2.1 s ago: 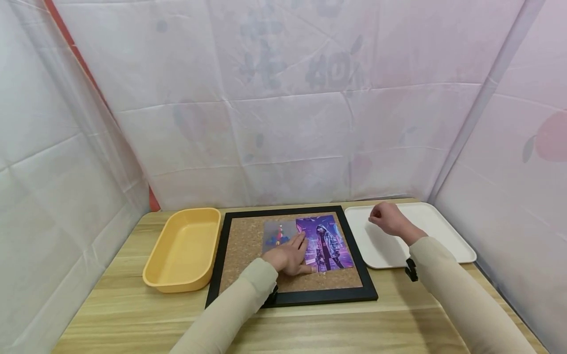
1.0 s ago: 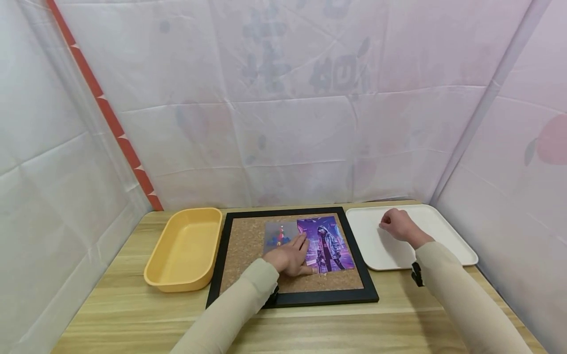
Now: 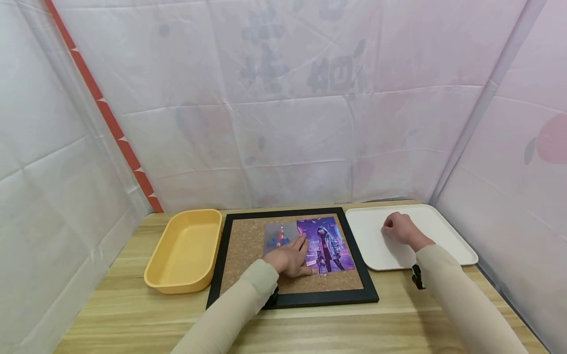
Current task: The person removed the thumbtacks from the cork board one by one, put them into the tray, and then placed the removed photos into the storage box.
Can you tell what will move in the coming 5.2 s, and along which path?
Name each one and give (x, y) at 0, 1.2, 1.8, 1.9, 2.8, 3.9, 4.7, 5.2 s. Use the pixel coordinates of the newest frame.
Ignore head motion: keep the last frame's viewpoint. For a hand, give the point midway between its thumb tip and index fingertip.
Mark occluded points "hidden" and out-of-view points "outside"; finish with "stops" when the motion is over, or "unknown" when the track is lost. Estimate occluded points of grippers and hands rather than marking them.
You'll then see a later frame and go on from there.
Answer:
right hand: (393, 232) (394, 231) (379, 226) (377, 225) (361, 225) (348, 227) (346, 230) (347, 233)

